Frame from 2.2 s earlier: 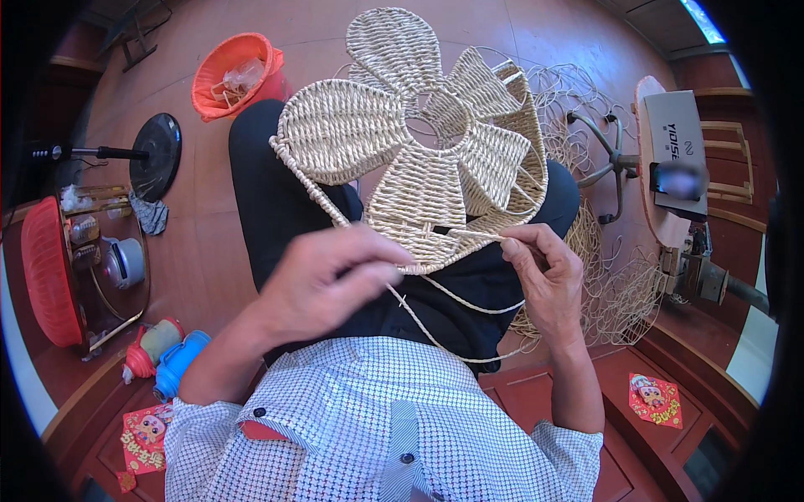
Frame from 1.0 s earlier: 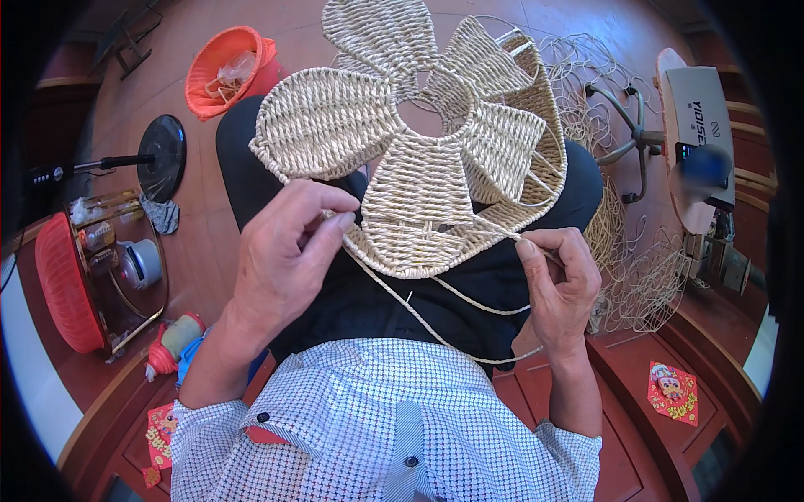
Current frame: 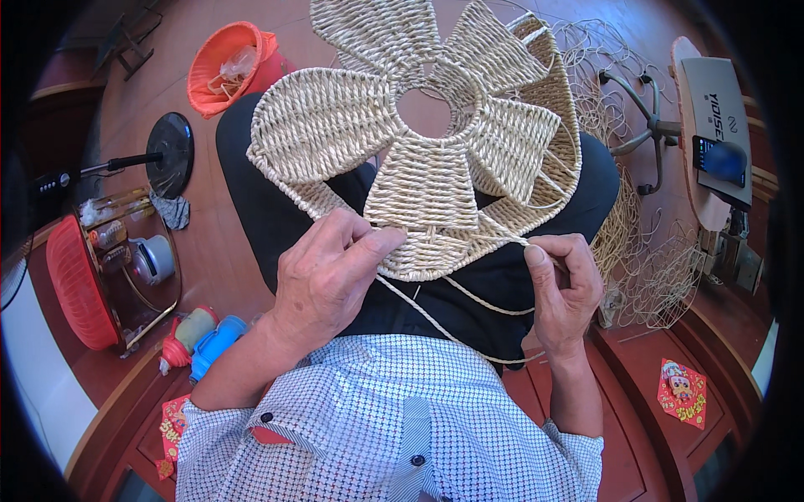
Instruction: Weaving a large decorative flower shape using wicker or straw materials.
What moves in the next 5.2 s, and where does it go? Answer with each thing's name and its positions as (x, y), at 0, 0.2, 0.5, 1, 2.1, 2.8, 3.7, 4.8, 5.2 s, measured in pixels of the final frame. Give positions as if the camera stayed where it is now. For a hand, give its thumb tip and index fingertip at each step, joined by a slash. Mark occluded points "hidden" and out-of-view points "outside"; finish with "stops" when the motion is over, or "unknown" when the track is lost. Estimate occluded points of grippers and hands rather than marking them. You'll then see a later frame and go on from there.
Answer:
long straw weaving cord: (442, 330) (442, 330) (442, 329) (442, 329) (464, 299) (465, 291) (439, 334) (438, 338) (440, 342)
left hand: (374, 253)/(396, 233) (374, 255)/(398, 236) (375, 254)/(397, 236) (377, 251)/(399, 233) (381, 250)/(399, 233) (385, 250)/(400, 235) (346, 223)/(351, 179) (368, 237)/(386, 176) (367, 235)/(384, 176)
right hand: (529, 249)/(534, 245) (529, 249)/(534, 246) (528, 253)/(533, 248) (508, 254)/(516, 233) (449, 282)/(456, 263) (475, 300)/(487, 279) (479, 243)/(487, 242) (432, 233)/(435, 226) (402, 235)/(405, 225)

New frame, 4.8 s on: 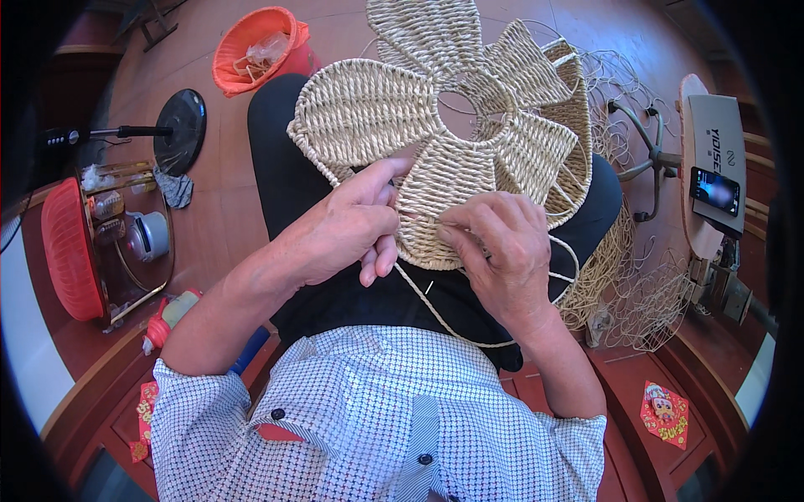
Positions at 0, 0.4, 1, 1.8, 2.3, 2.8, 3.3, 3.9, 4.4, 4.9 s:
long straw weaving cord: (450, 329) (451, 333) (471, 198) (386, 282) (415, 327) (357, 290) (400, 292) (381, 289) (388, 292) (313, 210)
left hand: (394, 225)/(412, 172) (393, 223)/(410, 171) (382, 235)/(372, 228) (106, 258)/(101, 255) (317, 214)/(321, 223) (161, 191)/(159, 200) (343, 221)/(338, 217) (332, 209)/(323, 219) (347, 224)/(348, 186) (429, 264)/(443, 248)
right hand: (453, 228)/(458, 221) (425, 226)/(430, 217) (601, 176)/(570, 164) (702, 268)/(699, 264) (657, 216)/(651, 207) (511, 249)/(514, 230) (488, 242)/(491, 228) (464, 245)/(466, 231) (488, 237)/(445, 225) (438, 235)/(406, 205)

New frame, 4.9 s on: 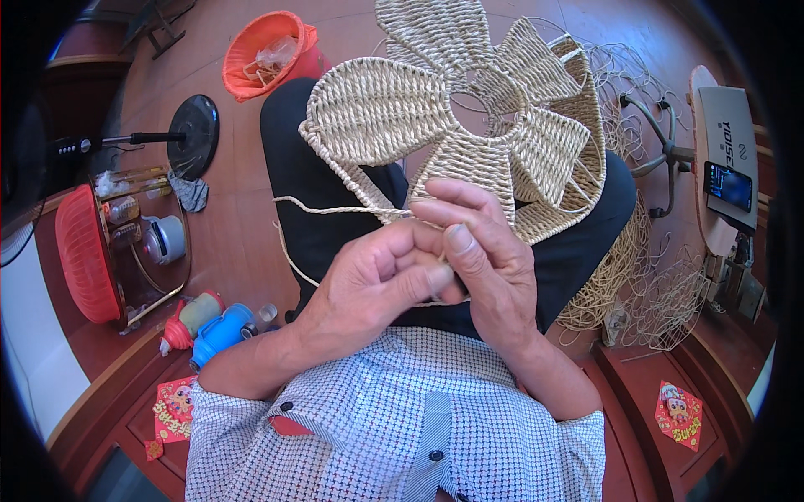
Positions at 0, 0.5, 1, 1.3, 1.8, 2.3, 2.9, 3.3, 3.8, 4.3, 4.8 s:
long straw weaving cord: (329, 211) (391, 210) (311, 268) (318, 282) (315, 281) (320, 281) (321, 283) (420, 219) (381, 213) (408, 213) (436, 372)
left hand: (445, 263)/(459, 247) (364, 198)/(375, 181) (397, 200)/(404, 209) (401, 209)/(405, 217) (401, 211)/(405, 218) (399, 216)/(404, 223) (406, 218)/(420, 226) (402, 222)/(416, 198) (269, 110)/(306, 139) (105, 159)/(117, 154) (73, 219)/(79, 220)
right hand: (453, 234)/(421, 205) (436, 238)/(431, 216) (438, 246)/(430, 224) (437, 245)/(430, 224) (442, 238)/(439, 221) (447, 234)/(443, 217) (439, 226)/(445, 221) (432, 224)/(443, 218) (461, 232)/(461, 153) (697, 248)/(692, 244) (694, 379)/(690, 376)

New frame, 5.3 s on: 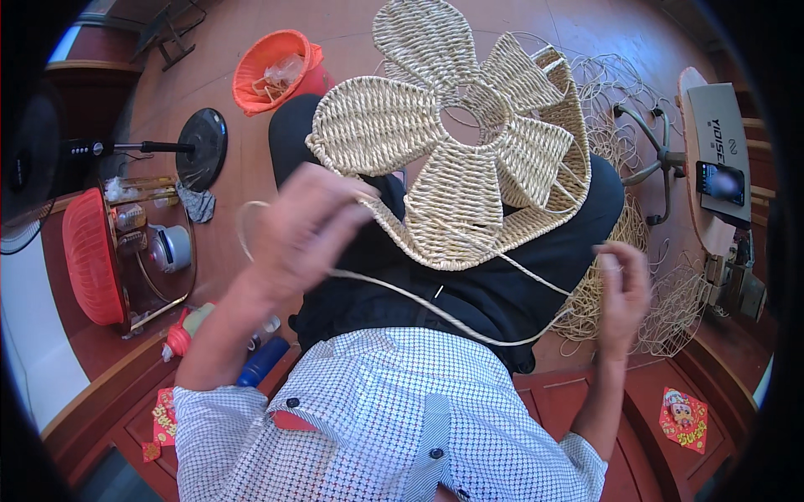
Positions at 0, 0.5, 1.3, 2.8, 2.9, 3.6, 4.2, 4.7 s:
long straw weaving cord: (433, 307) (429, 282) (450, 284) (389, 273) (352, 269) (386, 233) (345, 264) (344, 262)
left hand: (350, 203)/(351, 186) (397, 221)/(395, 209) (395, 220)/(392, 217) (178, 137)/(189, 130) (259, 143)/(271, 130) (397, 203)/(398, 216) (400, 212)/(404, 220) (398, 214)/(400, 223)
right hand: (611, 261)/(613, 249) (512, 247)/(523, 243) (544, 237)/(567, 242) (499, 246)/(502, 233) (485, 245)/(486, 233) (464, 246)/(465, 233) (454, 241)/(455, 228) (436, 224)/(441, 214)

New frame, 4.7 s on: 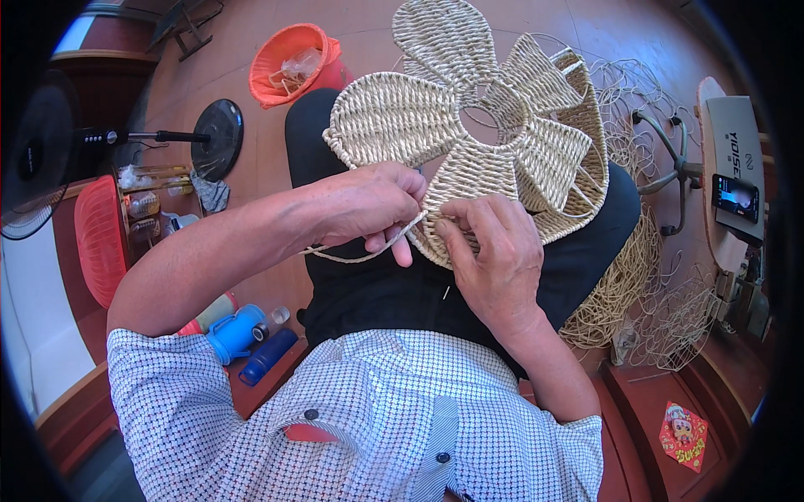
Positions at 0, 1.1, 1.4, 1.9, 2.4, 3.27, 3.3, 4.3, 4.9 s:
long straw weaving cord: (354, 260) (315, 207) (320, 207) (331, 191) (336, 186) (337, 183) (338, 183) (423, 176) (420, 249)
left hand: (411, 213)/(412, 222) (439, 216)/(444, 204) (439, 221)/(444, 209) (449, 222)/(455, 212) (458, 226)/(461, 220) (481, 230)/(487, 220) (484, 231)/(490, 220) (161, 117)/(166, 117) (121, 171)/(125, 168)
right hand: (449, 225)/(455, 215) (522, 233)/(522, 221) (495, 243)/(492, 226) (513, 242)/(520, 211) (503, 234)/(484, 220) (504, 232)/(507, 193) (504, 232)/(508, 193) (619, 240)/(630, 216) (683, 300)/(688, 299)

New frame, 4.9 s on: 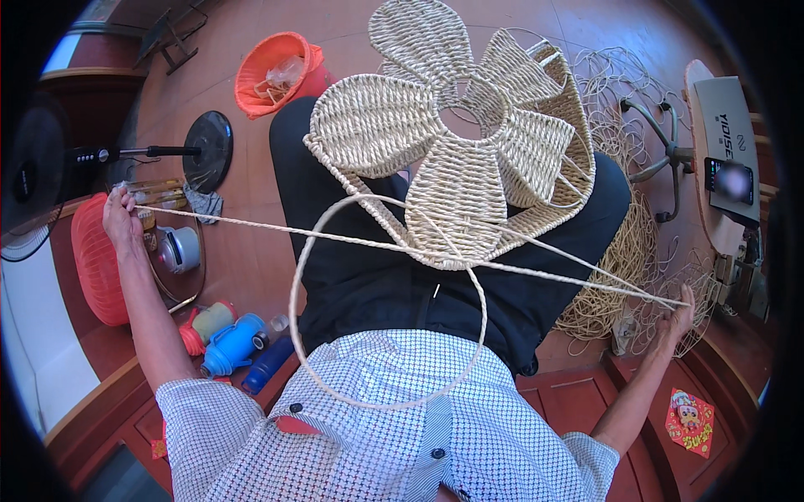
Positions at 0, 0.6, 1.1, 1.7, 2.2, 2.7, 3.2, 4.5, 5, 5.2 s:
long straw weaving cord: (408, 250) (408, 327) (464, 268) (549, 234) (502, 271) (499, 280) (480, 272) (574, 238) (581, 241) (582, 245)
left hand: (115, 188)/(118, 185) (122, 234)/(123, 235) (408, 217)/(429, 193) (389, 210)/(391, 204) (403, 211)/(397, 210) (401, 222)/(394, 232) (401, 217)/(395, 224) (446, 246)/(466, 229) (460, 263)/(482, 232) (459, 261)/(487, 236)
right hand: (683, 285)/(687, 283) (692, 322)/(694, 319) (545, 245)/(557, 216) (634, 230)/(644, 237) (545, 237)/(551, 221) (526, 241)/(536, 237) (521, 230)/(529, 224) (504, 236)/(506, 227) stops

